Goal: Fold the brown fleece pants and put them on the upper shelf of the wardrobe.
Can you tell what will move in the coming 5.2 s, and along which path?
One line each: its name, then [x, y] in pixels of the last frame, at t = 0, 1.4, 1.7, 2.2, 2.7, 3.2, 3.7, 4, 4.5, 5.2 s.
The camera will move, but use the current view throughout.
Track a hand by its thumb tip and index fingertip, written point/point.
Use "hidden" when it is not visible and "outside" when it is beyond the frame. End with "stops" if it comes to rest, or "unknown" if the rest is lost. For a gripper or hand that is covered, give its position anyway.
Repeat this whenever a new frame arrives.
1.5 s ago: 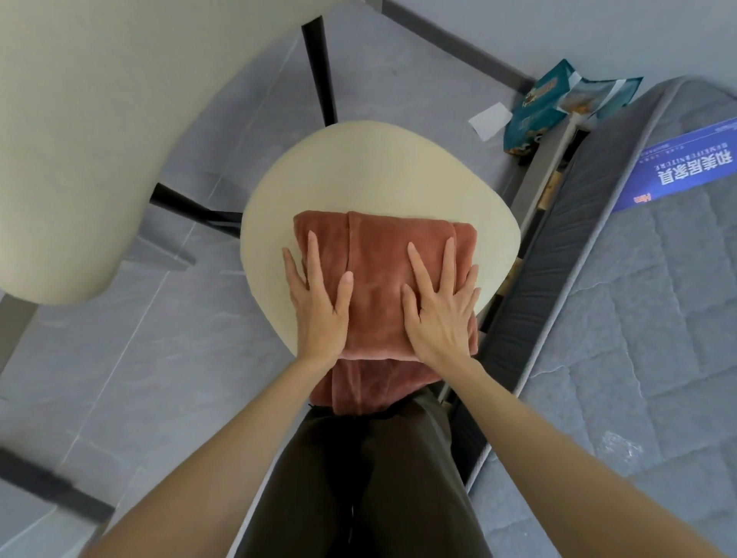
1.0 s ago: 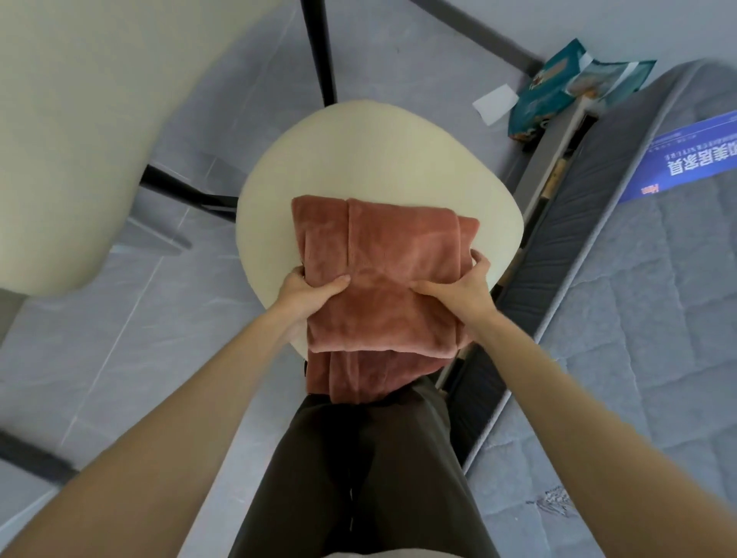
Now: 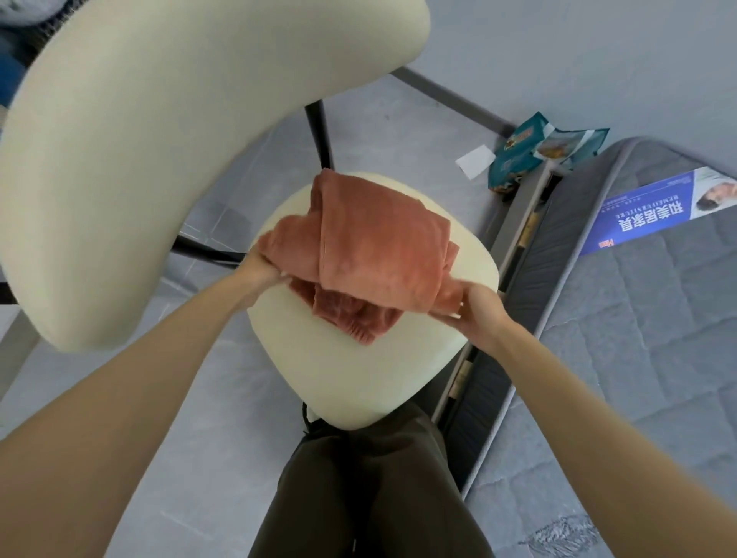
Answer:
brown fleece pants: [368, 253] [369, 248] [360, 250] [349, 318] [257, 482] outside hidden hidden hidden hidden
left hand: [301, 262]/[299, 245] [350, 206]/[333, 175] [347, 226]/[319, 186] [322, 294]/[282, 272] [200, 499]/[152, 457] outside unknown
right hand: [451, 298]/[434, 285] [376, 251]/[424, 227] [367, 248]/[413, 218] [358, 292]/[380, 247] [253, 479]/[267, 403] unknown

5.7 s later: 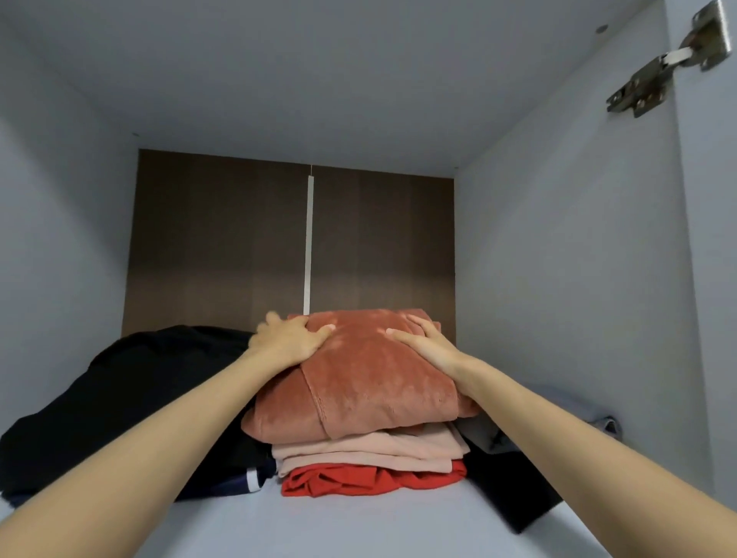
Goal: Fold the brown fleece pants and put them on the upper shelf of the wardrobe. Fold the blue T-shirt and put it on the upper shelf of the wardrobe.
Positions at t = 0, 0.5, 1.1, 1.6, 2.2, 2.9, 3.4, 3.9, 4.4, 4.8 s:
brown fleece pants: [363, 377] [357, 389] [378, 390] [378, 390] [378, 390] [378, 390] hidden hidden hidden hidden
left hand: [335, 323]/[310, 315] [339, 331]/[350, 330] [331, 324]/[340, 298] [355, 392]/[374, 343] unknown
right hand: [383, 329]/[401, 314] [375, 336]/[364, 327] [394, 321]/[385, 302] [461, 432]/[439, 403] unknown

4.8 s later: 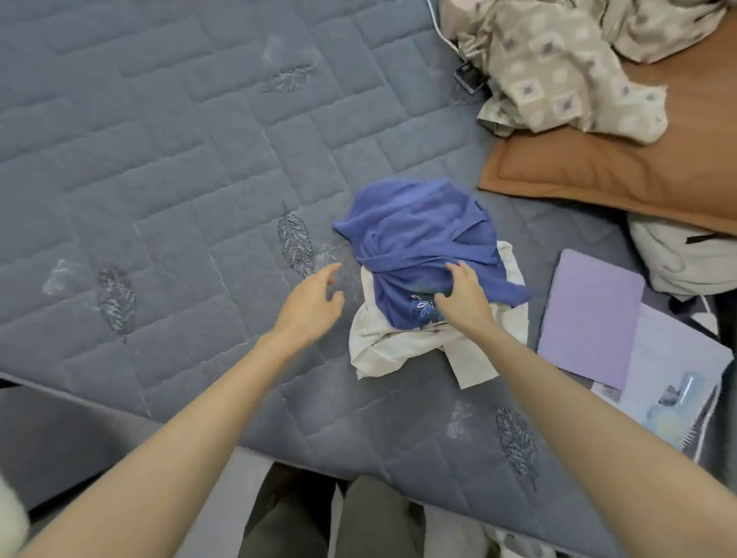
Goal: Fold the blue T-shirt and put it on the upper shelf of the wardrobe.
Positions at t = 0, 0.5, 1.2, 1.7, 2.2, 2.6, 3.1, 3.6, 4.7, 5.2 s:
blue floral T-shirt: [423, 247] [421, 249] [357, 308] [363, 304] [349, 329] [320, 332] [293, 390] [213, 451] outside outside
left hand: [338, 292]/[337, 261] [389, 295]/[399, 273] [271, 395]/[270, 365] [359, 316]/[391, 276] [254, 361]/[255, 358] [164, 377]/[178, 384] [74, 451]/[72, 482] outside unknown
right hand: [440, 295]/[449, 264] [433, 320]/[433, 325] [421, 332]/[420, 299] [405, 363]/[402, 364] [401, 378]/[430, 379] [340, 368]/[337, 353] [212, 360]/[209, 356] [40, 382]/[46, 411] outside outside

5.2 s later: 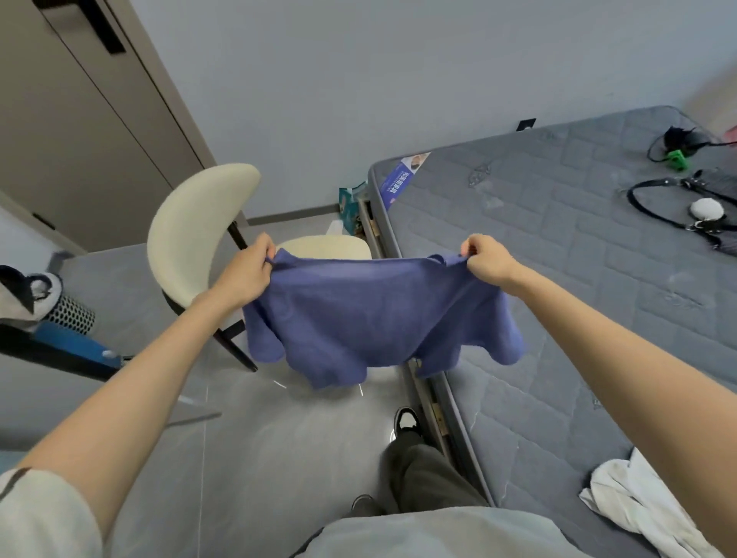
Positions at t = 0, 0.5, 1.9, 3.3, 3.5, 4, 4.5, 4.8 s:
blue floral T-shirt: [374, 311] [365, 221] [532, 276] [509, 300] [505, 303] [493, 313] [485, 313] [480, 310]
left hand: [262, 262]/[268, 259] [270, 129]/[280, 132] [513, 341]/[515, 346] [460, 329]/[457, 331] [450, 329]/[446, 327] [410, 332]/[405, 334] [417, 337]/[419, 334] [414, 331]/[410, 337]
right hand: [479, 263]/[464, 261] [447, 124]/[431, 122] [622, 338]/[615, 335] [466, 388]/[468, 390] [465, 389]/[471, 402] [459, 371]/[462, 371] [452, 369]/[455, 368] [451, 365]/[459, 367]

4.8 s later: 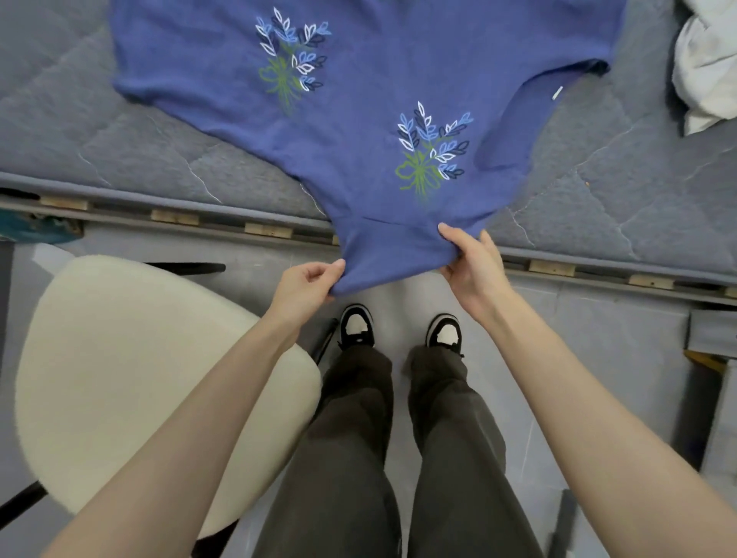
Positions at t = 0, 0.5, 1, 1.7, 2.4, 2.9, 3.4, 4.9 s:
blue floral T-shirt: [368, 98] [361, 87] [361, 5] [379, 10] [395, 5] outside outside [357, 12]
left hand: [340, 260]/[347, 274] [327, 232]/[322, 251] [350, 95]/[375, 108] [386, 127]/[382, 110] [418, 110]/[402, 69] outside outside [422, 23]/outside
right hand: [438, 226]/[446, 213] [435, 236]/[430, 235] [494, 165]/[471, 170] [474, 145]/[488, 156] [493, 121]/[504, 110] outside outside [530, 56]/[528, 56]

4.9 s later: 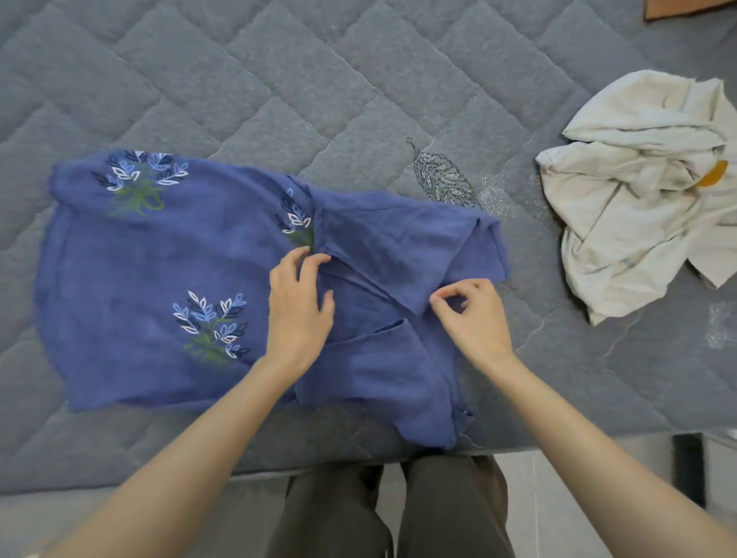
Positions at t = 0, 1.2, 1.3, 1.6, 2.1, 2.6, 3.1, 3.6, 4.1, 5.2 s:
blue floral T-shirt: [265, 293] [336, 317] [361, 321] [365, 328] [295, 319] [294, 315] [372, 306] [407, 333] [352, 332] [364, 334]
left hand: [327, 294]/[325, 263] [465, 402]/[453, 372] [499, 412]/[494, 383] [471, 412]/[469, 386] [323, 412]/[291, 386] [425, 394]/[379, 363] [480, 395]/[466, 346] [459, 400]/[477, 393] [299, 420]/[302, 405] [333, 377]/[256, 304]
right hand: [433, 300]/[431, 299] [521, 233]/[531, 230] [547, 233]/[559, 230] [527, 244]/[534, 244] [380, 235]/[383, 222] [415, 251]/[429, 249] [516, 232]/[516, 224] [483, 216]/[499, 217] [291, 264]/[285, 263] [430, 338]/[426, 261]

